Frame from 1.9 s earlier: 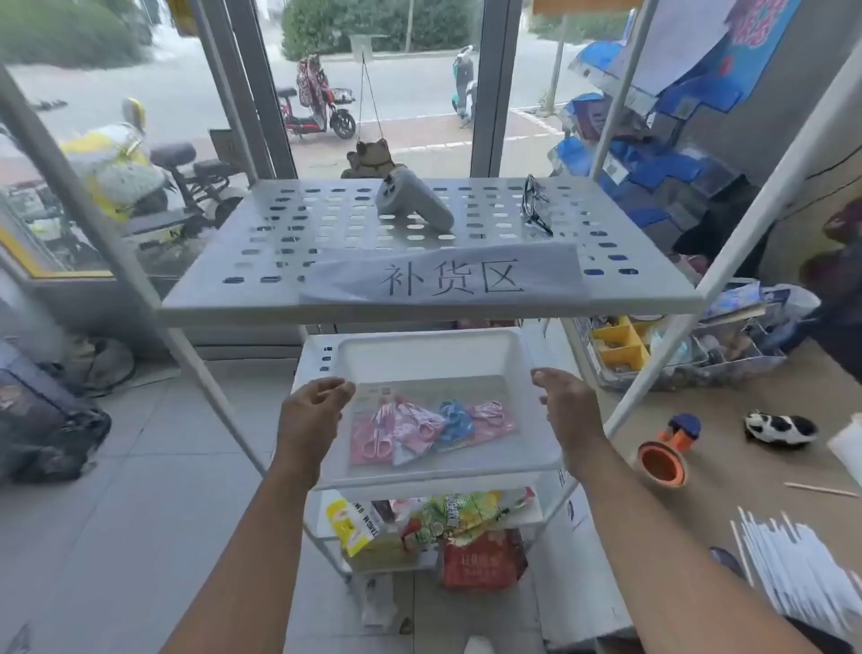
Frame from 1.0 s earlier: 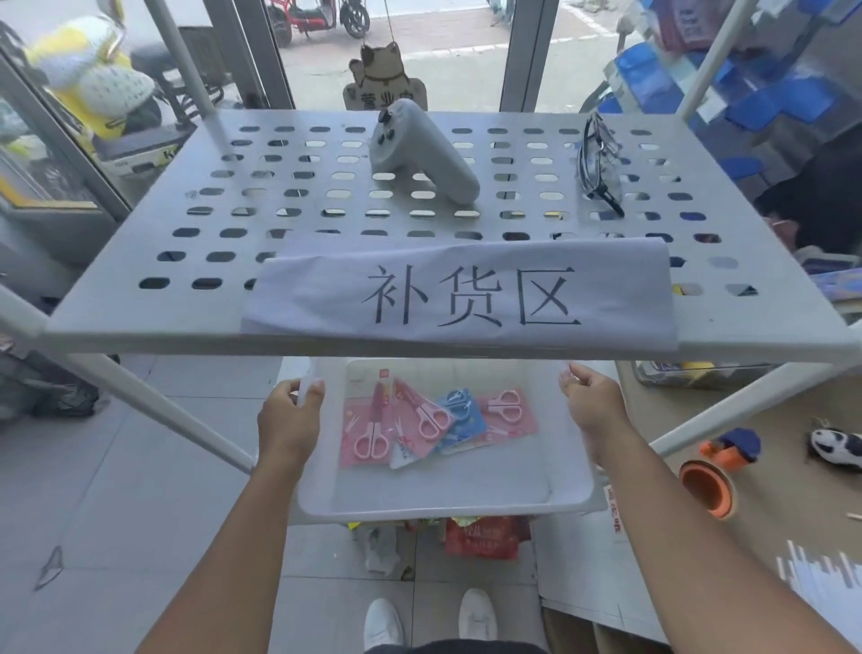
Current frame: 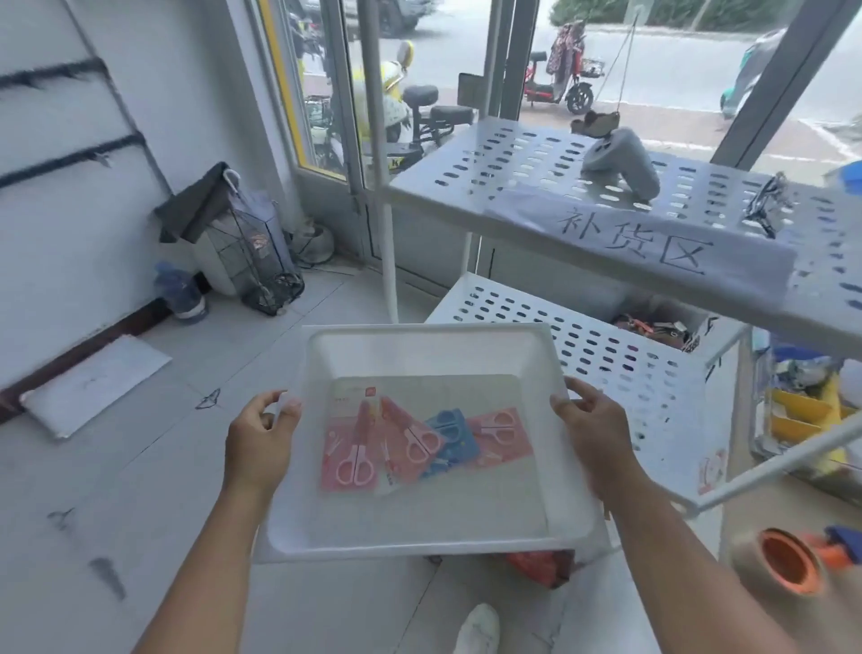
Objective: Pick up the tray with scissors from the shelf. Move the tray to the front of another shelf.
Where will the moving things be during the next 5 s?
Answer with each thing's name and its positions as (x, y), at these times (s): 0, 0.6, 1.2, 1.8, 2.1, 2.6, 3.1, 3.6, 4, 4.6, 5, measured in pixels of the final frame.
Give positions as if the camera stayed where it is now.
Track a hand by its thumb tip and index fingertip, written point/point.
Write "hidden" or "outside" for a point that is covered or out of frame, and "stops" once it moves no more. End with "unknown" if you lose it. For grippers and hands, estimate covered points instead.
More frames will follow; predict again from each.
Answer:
white plastic tray: (428, 442) outside outside outside outside outside outside outside outside outside outside
left hand: (295, 397)/(290, 393) outside outside unknown
right hand: (557, 396)/(556, 377) (197, 501)/(190, 473) outside outside outside outside outside outside outside outside outside

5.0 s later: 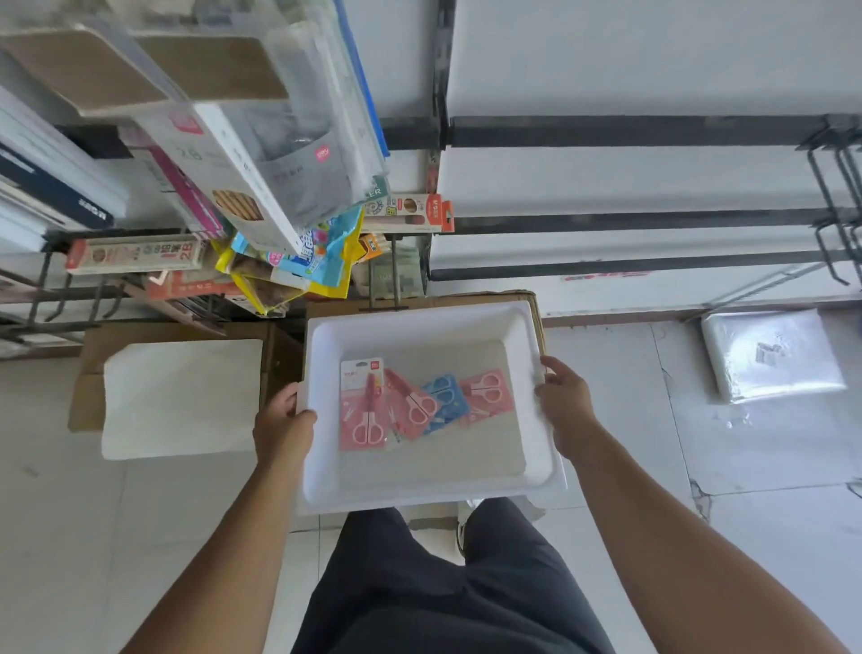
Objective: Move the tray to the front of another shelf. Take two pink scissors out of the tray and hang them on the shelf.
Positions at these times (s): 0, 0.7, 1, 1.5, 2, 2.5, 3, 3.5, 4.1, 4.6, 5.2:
pink scissors pack: (362, 405) (362, 405) (363, 396) (388, 385) (389, 396) (402, 347) outside hidden hidden hidden hidden
pink scissors pack: (408, 405) (408, 405) (402, 405) (454, 390) (461, 378) (490, 310) (601, 89) hidden hidden hidden hidden
left hand: (313, 418)/(313, 389) (350, 398)/(348, 386) (367, 392)/(366, 391) (402, 392)/(386, 394) (392, 388)/(384, 387) (403, 346)/(400, 330) outside unknown
right hand: (548, 400)/(540, 363) (423, 406)/(421, 382) (411, 407)/(411, 383) (466, 395)/(462, 377) (466, 385)/(470, 368) (517, 335)/(516, 328) (738, 47)/(742, 15) unknown

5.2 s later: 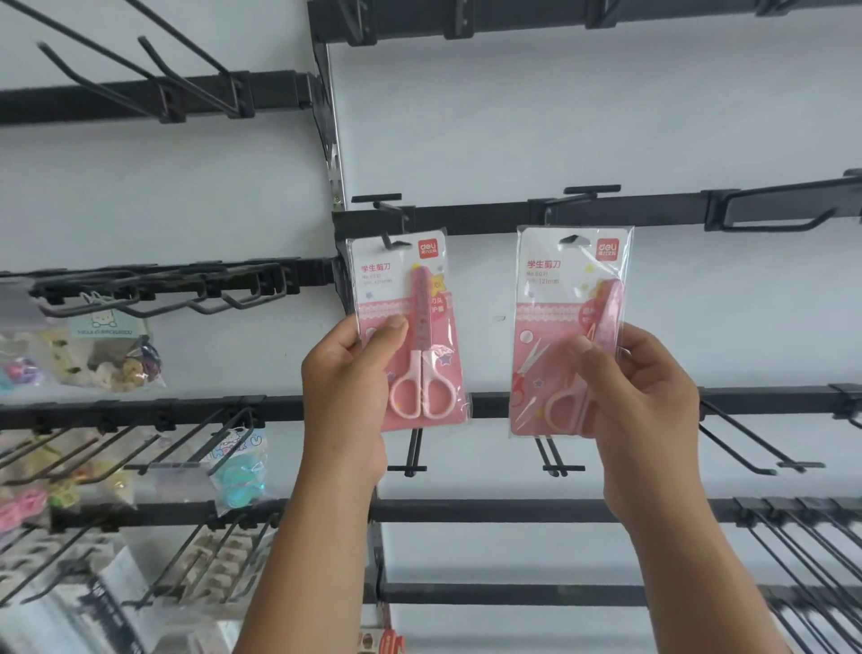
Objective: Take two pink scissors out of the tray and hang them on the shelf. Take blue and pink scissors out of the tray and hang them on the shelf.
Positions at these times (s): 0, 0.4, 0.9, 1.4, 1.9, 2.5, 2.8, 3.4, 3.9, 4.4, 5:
pink scissors pack: (408, 330) (408, 323) (400, 325) (393, 325) (397, 354) stops
pink scissors pack: (568, 332) (589, 313) (565, 312) (556, 317) (539, 313) stops
left hand: (401, 322)/(408, 309) (405, 322)/(413, 316) (397, 321)/(402, 320) (392, 331)/(400, 333) (361, 404)/(345, 403) outside/(227, 627) outside outside outside outside outside
right hand: (577, 341)/(572, 333) (601, 319)/(589, 322) (581, 312)/(568, 324) (564, 321)/(562, 331) (559, 398)/(570, 366) outside/(363, 599) outside outside outside outside outside

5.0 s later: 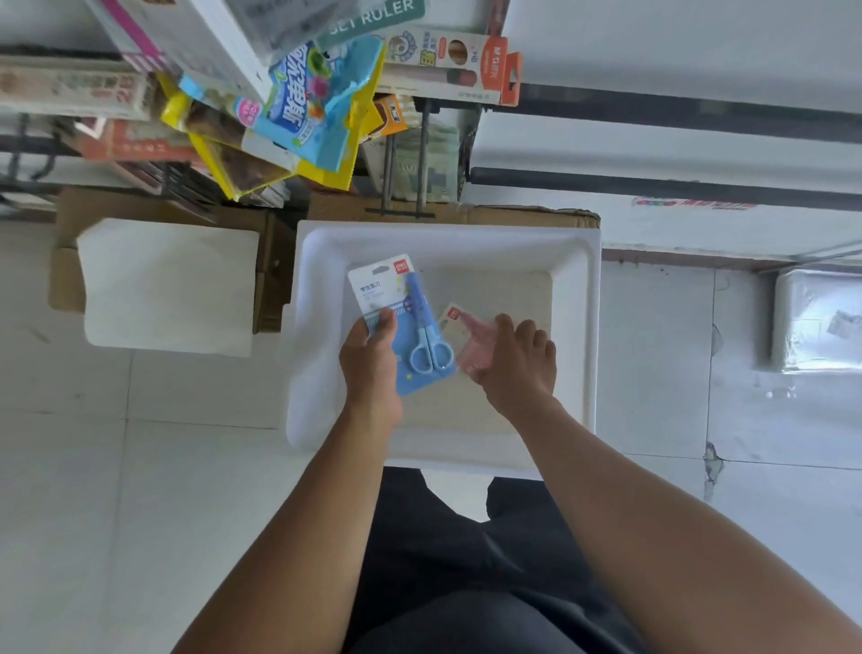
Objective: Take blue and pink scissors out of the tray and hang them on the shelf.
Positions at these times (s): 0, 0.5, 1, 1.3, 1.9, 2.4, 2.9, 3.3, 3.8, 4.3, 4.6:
blue scissors pack: (403, 325) (396, 309) (487, 157) hidden hidden hidden hidden hidden hidden hidden hidden
pink scissors pack: (474, 341) (497, 306) outside hidden hidden hidden hidden hidden hidden hidden hidden
left hand: (391, 311)/(396, 307) (388, 309)/(389, 283) unknown
right hand: (478, 369)/(502, 327) (499, 329)/(503, 329) outside unknown

